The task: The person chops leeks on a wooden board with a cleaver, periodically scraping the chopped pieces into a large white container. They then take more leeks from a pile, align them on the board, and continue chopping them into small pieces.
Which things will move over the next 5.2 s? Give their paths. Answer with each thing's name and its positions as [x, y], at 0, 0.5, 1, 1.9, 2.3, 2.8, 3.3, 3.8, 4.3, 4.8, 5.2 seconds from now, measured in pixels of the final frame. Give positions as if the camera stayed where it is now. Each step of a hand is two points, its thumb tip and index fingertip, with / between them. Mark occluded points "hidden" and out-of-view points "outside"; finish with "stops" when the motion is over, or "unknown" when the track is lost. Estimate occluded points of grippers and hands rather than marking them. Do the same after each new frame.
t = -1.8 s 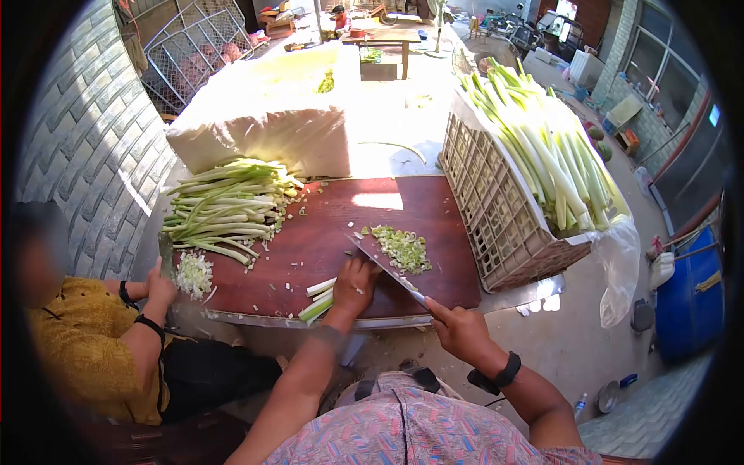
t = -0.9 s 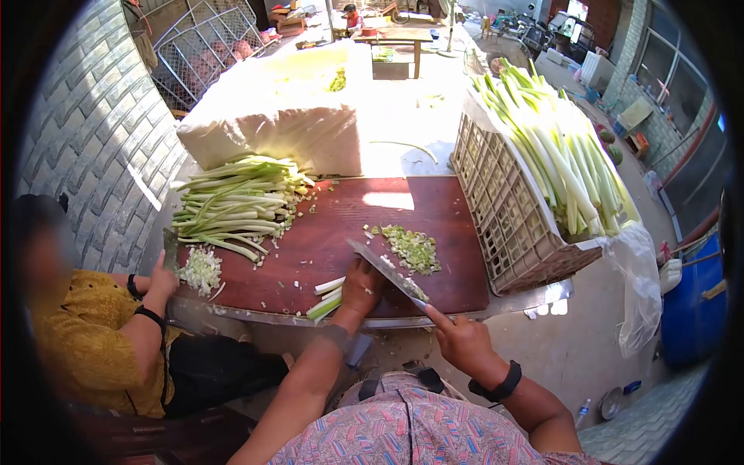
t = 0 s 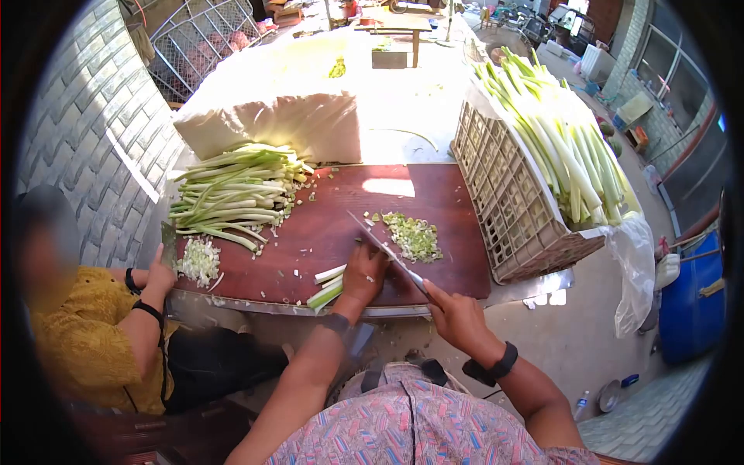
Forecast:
steel cleaver: [392, 256] [397, 249] [394, 256] [403, 272] [404, 273] [382, 253] [393, 264] [379, 238] [392, 260] [382, 241] [390, 258]
right hand: [432, 307]/[426, 283] [435, 300]/[432, 276] [428, 303]/[423, 278] [441, 323]/[437, 297] [452, 331]/[446, 306] [421, 303]/[415, 277] [437, 319]/[433, 295] [412, 288]/[409, 262] [435, 316]/[432, 291] [418, 291]/[414, 267] [429, 310]/[426, 284]

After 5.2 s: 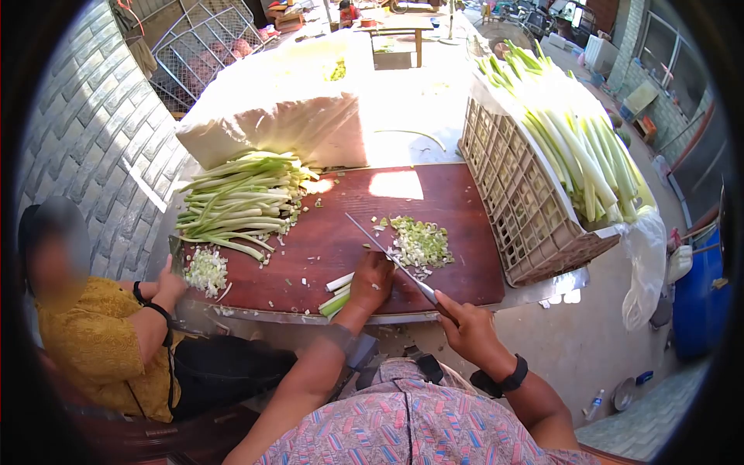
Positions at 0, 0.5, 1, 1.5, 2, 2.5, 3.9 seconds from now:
steel cleaver: [398, 265] [383, 249] [401, 263] [387, 258] [394, 267] [383, 250] [394, 267]
right hand: [440, 318]/[436, 291] [422, 298]/[415, 274] [442, 313]/[439, 289] [427, 306]/[419, 280] [435, 317]/[432, 292] [421, 298]/[416, 274] [433, 316]/[429, 291]

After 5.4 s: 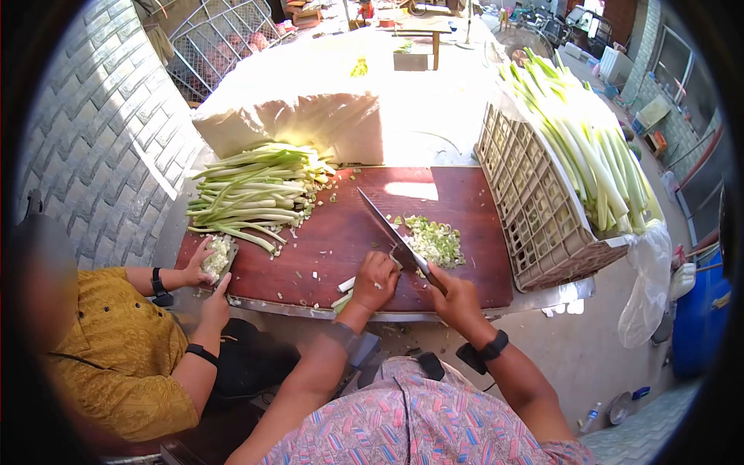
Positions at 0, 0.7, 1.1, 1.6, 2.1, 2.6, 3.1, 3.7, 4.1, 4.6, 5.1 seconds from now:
steel cleaver: [401, 242] [390, 252] [407, 255] [399, 253] [407, 261] [391, 243] [406, 266] [392, 256] [416, 262] [400, 265] [397, 257]
right hand: [429, 289]/[429, 263] [429, 300]/[424, 275] [446, 303]/[443, 279] [438, 301]/[432, 277] [449, 312]/[447, 285] [428, 291]/[423, 268] [450, 315]/[446, 290] [435, 300]/[430, 276] [457, 313]/[456, 288] [444, 309]/[436, 284] [443, 305]/[439, 280]

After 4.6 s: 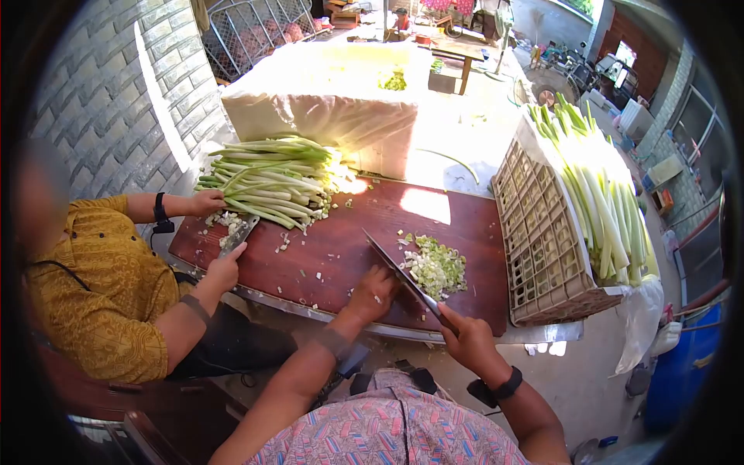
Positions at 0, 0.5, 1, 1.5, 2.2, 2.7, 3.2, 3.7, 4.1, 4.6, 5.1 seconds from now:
steel cleaver: [408, 281] [406, 273] [387, 261] [405, 282] [405, 265] [398, 273] [405, 283] [395, 261] [407, 282] [395, 254] [403, 278]
right hand: [442, 330]/[439, 305] [443, 326]/[443, 301] [422, 310]/[419, 286] [442, 338]/[442, 313] [432, 315]/[433, 291] [429, 322]/[428, 298] [438, 333]/[439, 309] [426, 310]/[426, 285] [445, 336]/[445, 311] [424, 306]/[425, 282] [441, 326]/[438, 302]

